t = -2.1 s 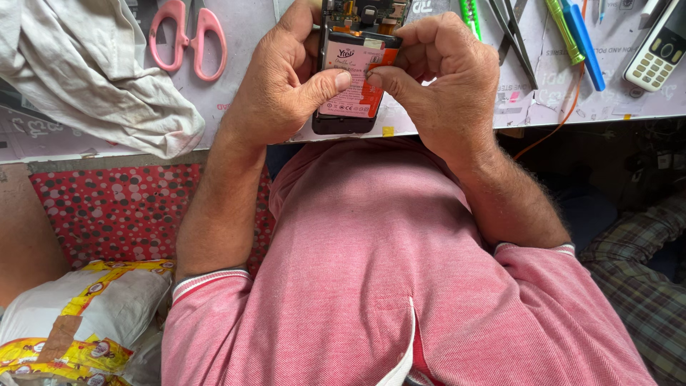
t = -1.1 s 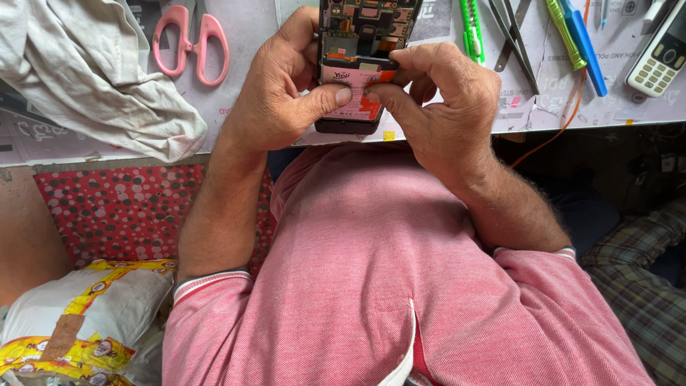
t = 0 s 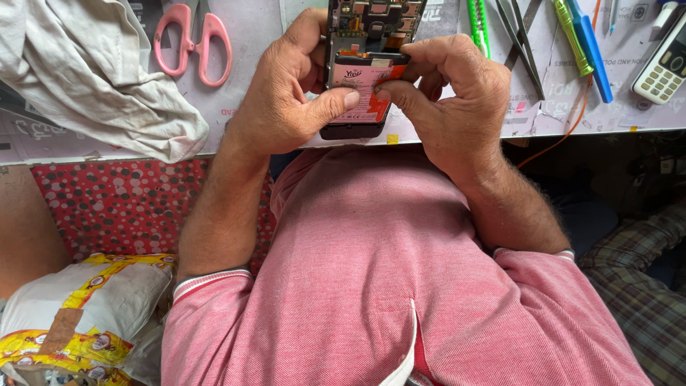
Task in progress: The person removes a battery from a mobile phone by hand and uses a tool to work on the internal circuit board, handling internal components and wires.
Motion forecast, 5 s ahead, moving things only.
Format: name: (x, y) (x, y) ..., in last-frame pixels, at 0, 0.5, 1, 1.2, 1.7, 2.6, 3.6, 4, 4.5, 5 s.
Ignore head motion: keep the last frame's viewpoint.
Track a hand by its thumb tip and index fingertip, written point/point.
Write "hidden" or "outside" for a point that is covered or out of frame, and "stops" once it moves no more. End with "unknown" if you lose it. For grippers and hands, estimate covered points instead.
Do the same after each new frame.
black smartphone with open back: (364, 56) (366, 59) (366, 60) (364, 59) (361, 70) (363, 108) (365, 115) (366, 102) stops
pink and orange phone battery: (362, 89) (367, 96) (366, 94) (363, 92) (360, 100) (367, 137) (365, 121) stops
left hand: (359, 98)/(353, 35) (348, 107)/(349, 42) (348, 106)/(349, 41) (347, 104)/(347, 42) (348, 104)/(350, 51) (340, 111)/(345, 124) (350, 120)/(325, 128) (361, 121)/(361, 68) (356, 127)/(357, 67) (358, 128)/(358, 70)
right hand: (379, 82)/(409, 60) (381, 94)/(411, 63) (380, 91)/(410, 60) (378, 88)/(409, 63) (378, 95)/(406, 73) (394, 129)/(408, 109) (395, 99)/(413, 98) (388, 103)/(413, 90) (383, 115)/(413, 99) (386, 117)/(421, 99)

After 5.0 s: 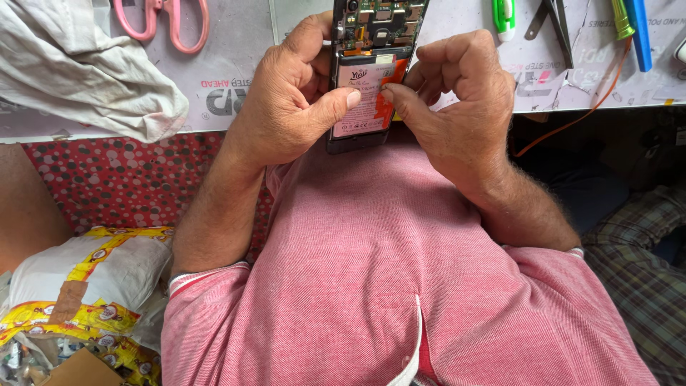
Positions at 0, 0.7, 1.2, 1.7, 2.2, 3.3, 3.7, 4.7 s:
black smartphone with open back: (369, 64) (364, 66) (362, 62) (364, 49) (364, 54) (369, 62) stops
pink and orange phone battery: (366, 94) (364, 84) (364, 78) (365, 87) (363, 88) (366, 92) stops
left hand: (357, 97)/(357, 27) (348, 84)/(353, 47) (344, 77)/(335, 71) (349, 90)/(340, 15) (340, 62)/(338, 13) (345, 56)/(332, 20) (341, 58)/(333, 23) (344, 44)/(342, 23)
right hand: (388, 84)/(428, 64) (378, 132)/(410, 45) (380, 120)/(426, 28) (376, 124)/(404, 34) (371, 121)/(391, 45) (376, 123)/(397, 59) (377, 127)/(395, 63) (380, 127)/(403, 56)

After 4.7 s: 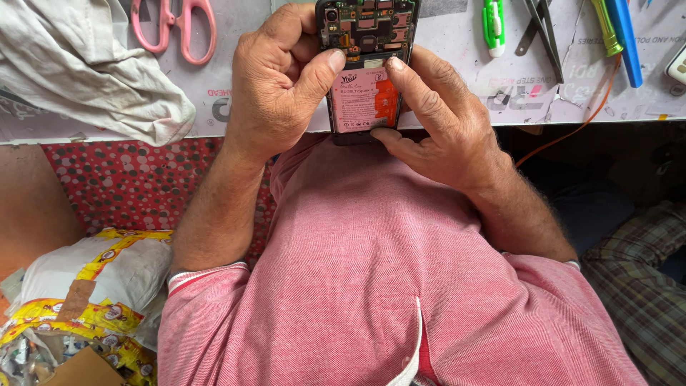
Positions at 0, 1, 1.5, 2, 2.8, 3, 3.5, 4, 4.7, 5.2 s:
black smartphone with open back: (366, 66) (369, 68) (369, 69) (367, 69) (372, 70) (373, 68) (377, 73) (385, 73) (386, 75) (385, 66)
pink and orange phone battery: (364, 96) (370, 99) (370, 99) (368, 100) (373, 100) (375, 99) (377, 106) (386, 102) (388, 103) (386, 97)
left hand: (338, 51)/(336, 32) (346, 54)/(342, 30) (345, 53)/(346, 26) (344, 50)/(345, 29) (350, 52)/(351, 36) (349, 52)/(351, 33) (354, 55)/(355, 35) (362, 59)/(361, 42) (363, 60)/(365, 38) (356, 52)/(355, 32)
right hand: (375, 130)/(391, 61) (380, 133)/(395, 59) (380, 134)/(396, 61) (376, 132)/(393, 61) (375, 127)/(403, 59) (373, 129)/(403, 56) (389, 105)/(429, 25) (386, 86)/(402, 38) (385, 89)/(404, 32) (386, 88)/(432, 8)

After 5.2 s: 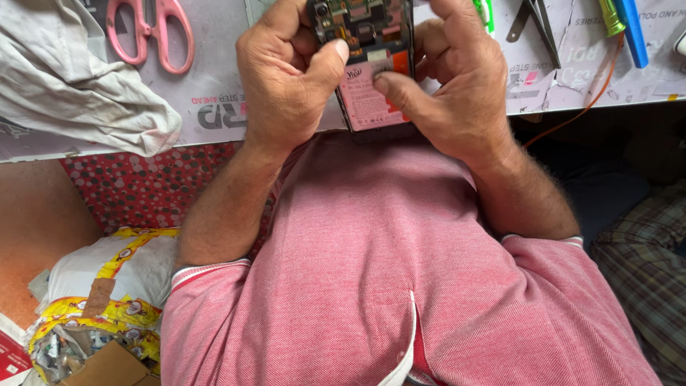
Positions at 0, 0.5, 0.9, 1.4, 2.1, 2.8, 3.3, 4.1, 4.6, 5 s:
black smartphone with open back: (371, 58) (358, 47) (357, 43) (357, 44) (360, 46) (359, 49) (359, 49) (361, 51) (366, 53) (357, 53)
pink and orange phone battery: (375, 91) (367, 83) (367, 79) (366, 78) (369, 80) (367, 81) (366, 82) (359, 87) (360, 92) (354, 91)
left hand: (340, 44)/(337, 23) (328, 31)/(321, 11) (326, 29)/(322, 9) (324, 29)/(322, 9) (330, 31)/(326, 12) (326, 40)/(326, 14) (327, 38)/(327, 15) (341, 61)/outside (347, 67)/outside (337, 47)/(327, 8)
right hand: (374, 81)/outside (372, 122)/(378, 33) (373, 123)/(376, 34) (373, 121)/(373, 34) (373, 121)/(380, 33) (372, 122)/(379, 40) (371, 120)/(378, 40) (369, 55)/outside (357, 38)/outside (352, 38)/outside

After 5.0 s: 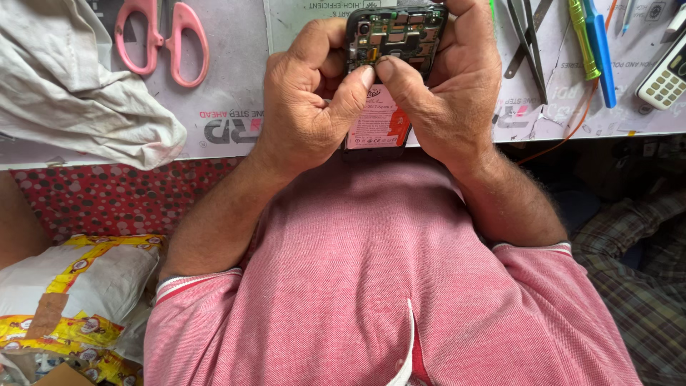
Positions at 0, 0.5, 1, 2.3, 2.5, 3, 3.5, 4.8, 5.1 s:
black smartphone with open back: (387, 77) (384, 63) (392, 66) (391, 57) (389, 57) (386, 55) stops
pink and orange phone battery: (381, 113) (388, 98) (394, 92) (394, 86) (393, 86) (390, 85) stops
left hand: (367, 70)/(363, 34) (353, 53)/(351, 19) (357, 56)/(360, 20) (364, 48)/(363, 19) (361, 48)/(359, 19) (357, 43)/(358, 18) (355, 42)/(356, 28) (353, 45)/(354, 21) (352, 44)/(355, 17)
right hand: (384, 63)/outside (379, 143)/(411, 66) (387, 129)/(420, 65) (385, 126)/(419, 57) (385, 127)/(419, 57) (384, 128)/(414, 54) (384, 126)/(414, 51) (385, 126)/(414, 48) (383, 128)/(409, 47)

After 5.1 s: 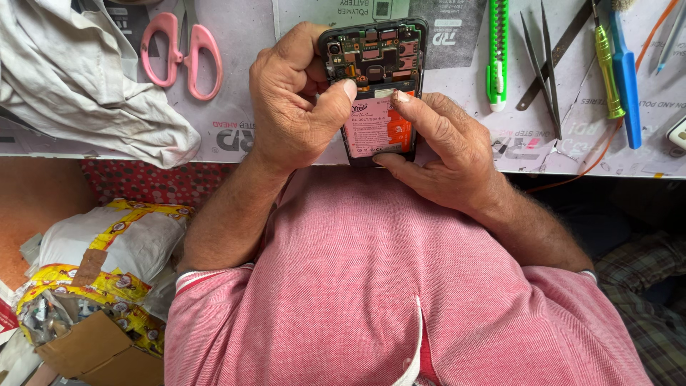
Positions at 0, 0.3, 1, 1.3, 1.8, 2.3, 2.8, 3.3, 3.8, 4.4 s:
black smartphone with open back: (377, 92) (376, 92) (376, 93) (378, 92) (389, 87) (382, 85) (378, 83) (382, 81) stops
left hand: (346, 81)/(349, 56) (344, 81)/(346, 59) (346, 79)/(347, 59) (348, 76)/(349, 61) (362, 71)/(354, 43) (351, 76)/(345, 44) (351, 72)/(338, 42) (355, 66)/(344, 49) (360, 60)/(347, 37) (357, 59)/(344, 44)
right hand: (378, 157)/(399, 94) (377, 156)/(400, 95) (375, 159)/(397, 96) (378, 157)/(400, 98) (384, 72)/outside (376, 72)/(418, 4) (381, 116)/(419, 41) (384, 149)/(404, 79) (386, 75)/(387, 51) (376, 62)/(389, 50)

